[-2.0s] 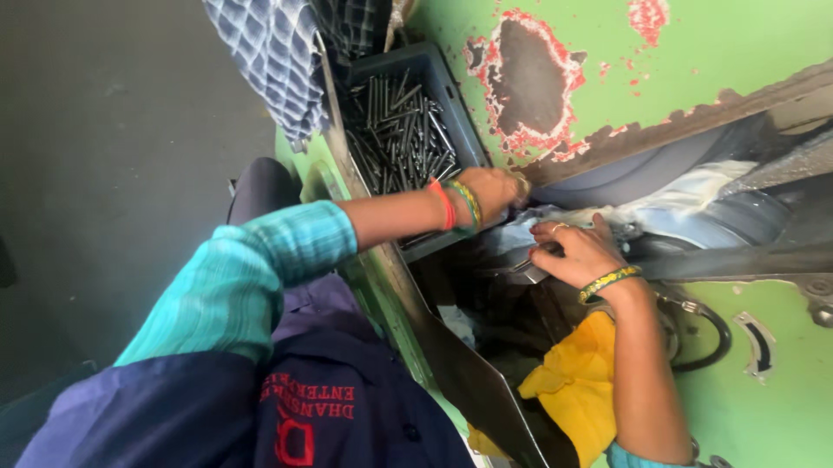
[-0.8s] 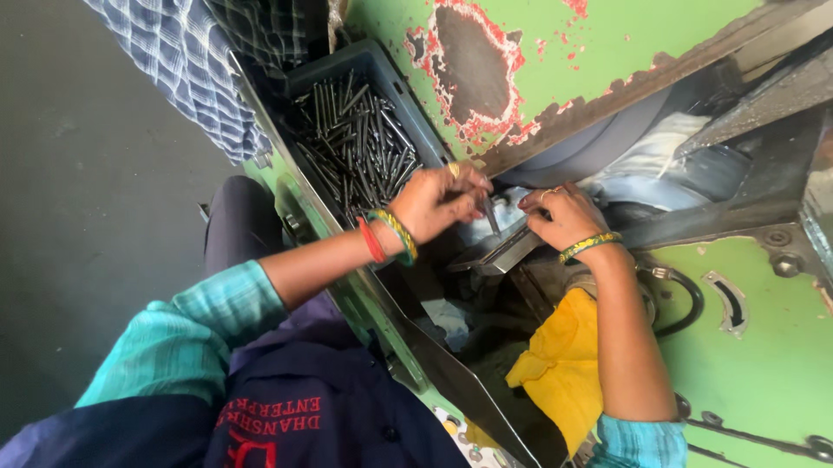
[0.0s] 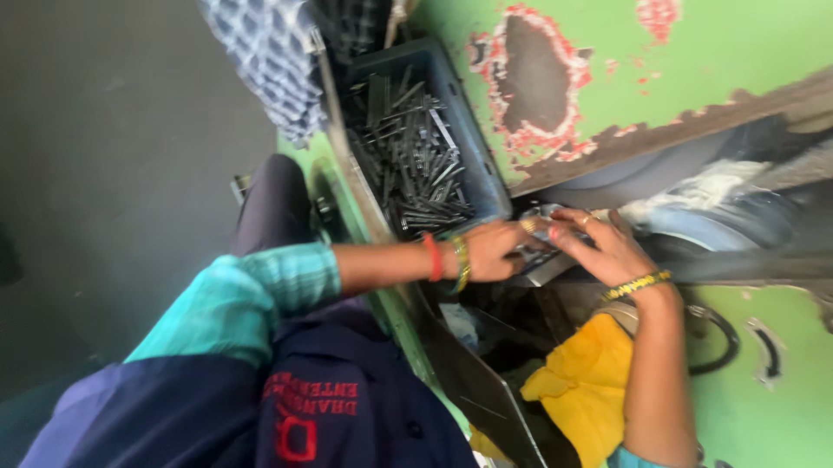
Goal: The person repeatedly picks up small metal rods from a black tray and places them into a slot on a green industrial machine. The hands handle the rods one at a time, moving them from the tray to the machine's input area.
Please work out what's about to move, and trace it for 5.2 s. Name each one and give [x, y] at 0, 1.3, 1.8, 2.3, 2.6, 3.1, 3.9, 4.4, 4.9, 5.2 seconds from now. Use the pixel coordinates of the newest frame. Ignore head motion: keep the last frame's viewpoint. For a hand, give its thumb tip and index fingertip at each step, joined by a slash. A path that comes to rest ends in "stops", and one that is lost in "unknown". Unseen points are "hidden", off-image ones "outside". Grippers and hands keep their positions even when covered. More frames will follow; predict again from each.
small steel rod: hidden [515, 212] [534, 255] [531, 276] [530, 262] hidden hidden hidden hidden hidden
small steel rod: hidden hidden hidden hidden hidden hidden [484, 205] [524, 245] [535, 252] hidden
left hand: [516, 263]/[542, 243] [495, 231]/[533, 202] [521, 267]/[529, 248] [506, 291]/[531, 275] [514, 273]/[530, 249] [417, 204]/[420, 199] [469, 214]/[480, 201] [496, 251]/[512, 238] [520, 254]/[536, 246] [540, 239]/[538, 218]
right hand: [554, 243]/[553, 221] [553, 244]/[551, 234] [561, 246]/[552, 234] [561, 238]/[552, 232] [530, 277]/[544, 244] [533, 254]/[538, 240] [544, 241]/[542, 235] [562, 232]/[554, 225] [573, 218]/[561, 212] [550, 240]/[546, 207]

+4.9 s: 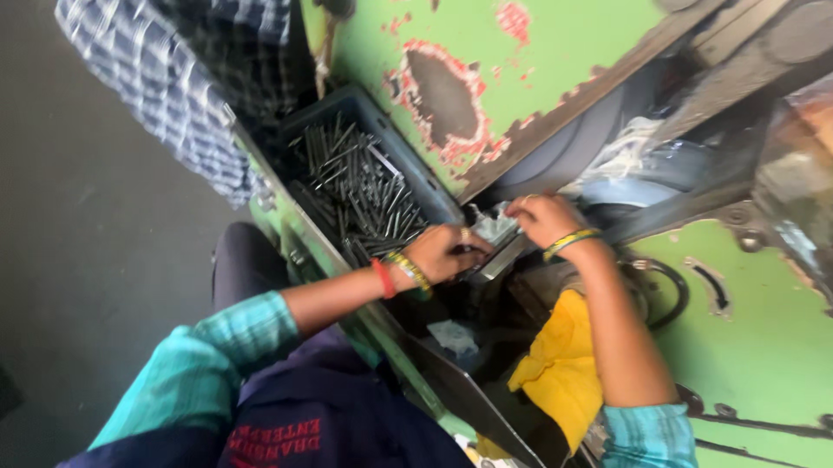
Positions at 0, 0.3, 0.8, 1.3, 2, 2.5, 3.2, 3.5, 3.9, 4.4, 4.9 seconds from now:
small steel rod: hidden hidden hidden hidden hidden hidden hidden hidden hidden [482, 231] [490, 262]
left hand: [476, 260]/[489, 249] [494, 241]/[487, 222] [402, 233]/[403, 230] [406, 233]/[405, 225] [465, 271]/[468, 255] [468, 271]/[486, 240] [421, 226]/[430, 218] [412, 233]/[412, 232] [411, 228]/[419, 212] [471, 229]/[475, 216] [480, 271]/[491, 243]
right hand: [519, 213]/[509, 210] [494, 241]/[487, 212] [497, 246]/[493, 220] [506, 235]/[503, 217] [516, 226]/[507, 215] [520, 219]/[510, 213] [505, 246]/[503, 220] [508, 241]/[507, 220] [516, 237]/[513, 219] [522, 230]/[512, 219] [527, 219]/[514, 215]

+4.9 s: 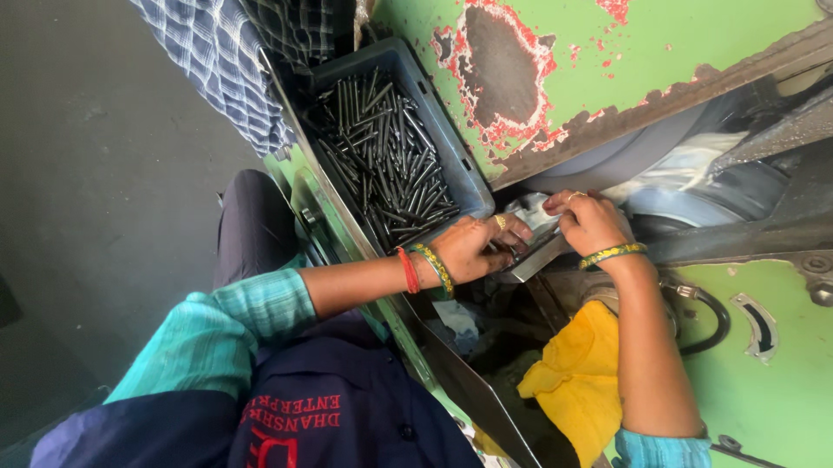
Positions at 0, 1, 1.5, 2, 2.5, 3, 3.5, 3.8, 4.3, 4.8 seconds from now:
small steel rod: hidden hidden [476, 190] [507, 235] [532, 241] hidden hidden hidden hidden hidden
small steel rod: hidden hidden hidden hidden hidden hidden hidden hidden [507, 213] [533, 249]
left hand: [510, 260]/[529, 233] [442, 212]/[441, 212] [462, 210]/[478, 179] [519, 213]/[520, 212] [530, 242]/[539, 219] [544, 212]/[548, 183] [417, 210]/[419, 207] [429, 191]/[432, 190] [497, 217]/[497, 205] [520, 260]/[526, 230]
right hand: [565, 212]/[550, 206] [542, 237]/[540, 202] [547, 231]/[540, 213] [550, 225]/[541, 213] [563, 216]/[548, 207] [528, 250]/[527, 222] [546, 233]/[546, 210] [552, 231]/[550, 208] [559, 226]/[554, 209] [570, 213]/[556, 206]

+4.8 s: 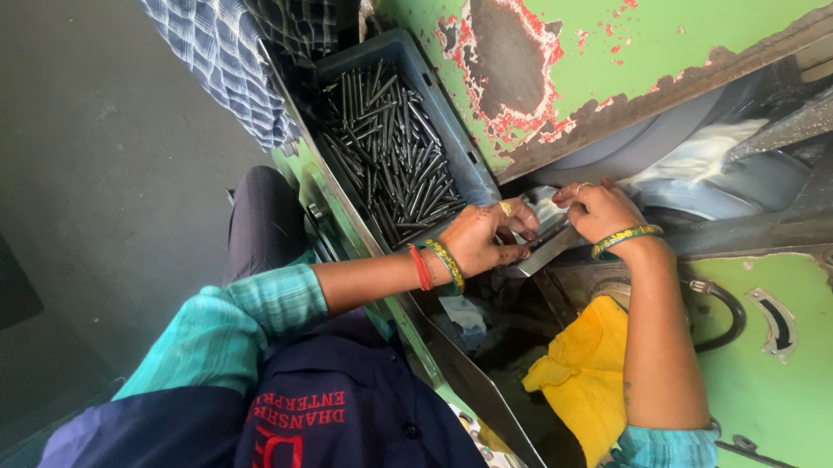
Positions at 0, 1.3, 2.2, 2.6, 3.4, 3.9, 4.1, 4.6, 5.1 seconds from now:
small steel rod: hidden hidden hidden hidden hidden hidden [429, 196] [501, 242] [520, 244]
left hand: [523, 253]/[529, 223] [422, 213]/[427, 201] [524, 245]/[541, 217] [548, 216]/[550, 186] [428, 193]/[429, 190] [420, 191]/[425, 186] [413, 192]/[420, 186] [507, 224]/[518, 221] [523, 222]/[527, 194]
right hand: [575, 207]/[560, 200] [555, 225]/[552, 206] [563, 213]/[555, 206] [533, 235]/[540, 212] [541, 227]/[542, 199] [550, 225]/[545, 205] [552, 222]/[546, 200] [558, 216]/[548, 203] [550, 215]/[542, 195]

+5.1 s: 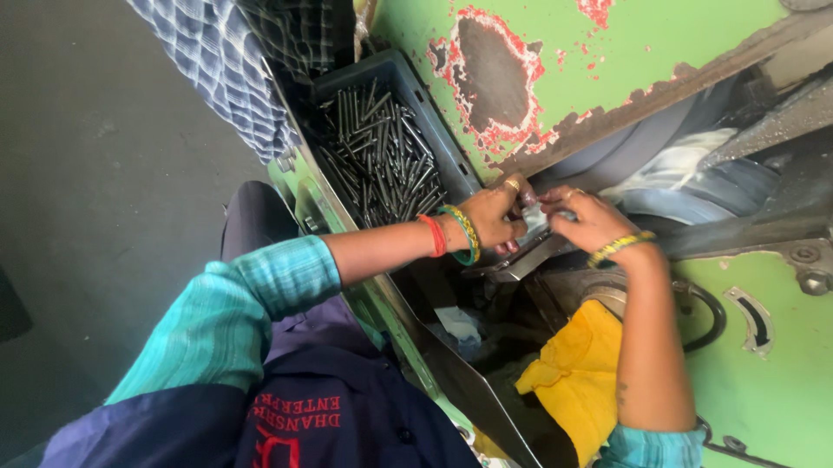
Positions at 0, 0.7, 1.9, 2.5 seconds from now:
left hand: [524, 227]/[527, 201] [450, 194]/[452, 189] [460, 198]/[455, 184] [516, 252]/[509, 247]
right hand: [549, 220]/[541, 201] [538, 237]/[545, 204] [555, 227]/[557, 206] [529, 212]/[531, 202]

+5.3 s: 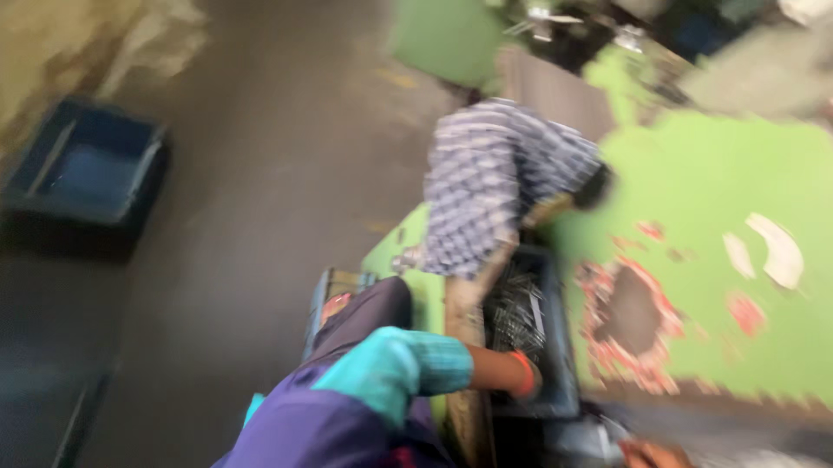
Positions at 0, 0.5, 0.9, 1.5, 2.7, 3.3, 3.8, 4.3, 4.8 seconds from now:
small steel rod: hidden [576, 413] [593, 452] [592, 443] hidden hidden hidden hidden hidden
small steel rod: hidden hidden hidden hidden [554, 345] [546, 336] [540, 365] hidden hidden
left hand: [503, 393]/[502, 387] [575, 413]/[582, 407] [588, 453]/[599, 444] [583, 441]/[606, 414] [551, 354]/[562, 335] [547, 340]/[556, 339] [542, 370]/[549, 367] [526, 403]/[531, 394] [508, 418]/[518, 411]
right hand: [604, 456]/[608, 456] [619, 458]/[612, 445] [624, 448]/[613, 434] [619, 424]/[625, 405] [625, 451]/[637, 424] [612, 463]/[616, 451] outside/[619, 458] outside outside

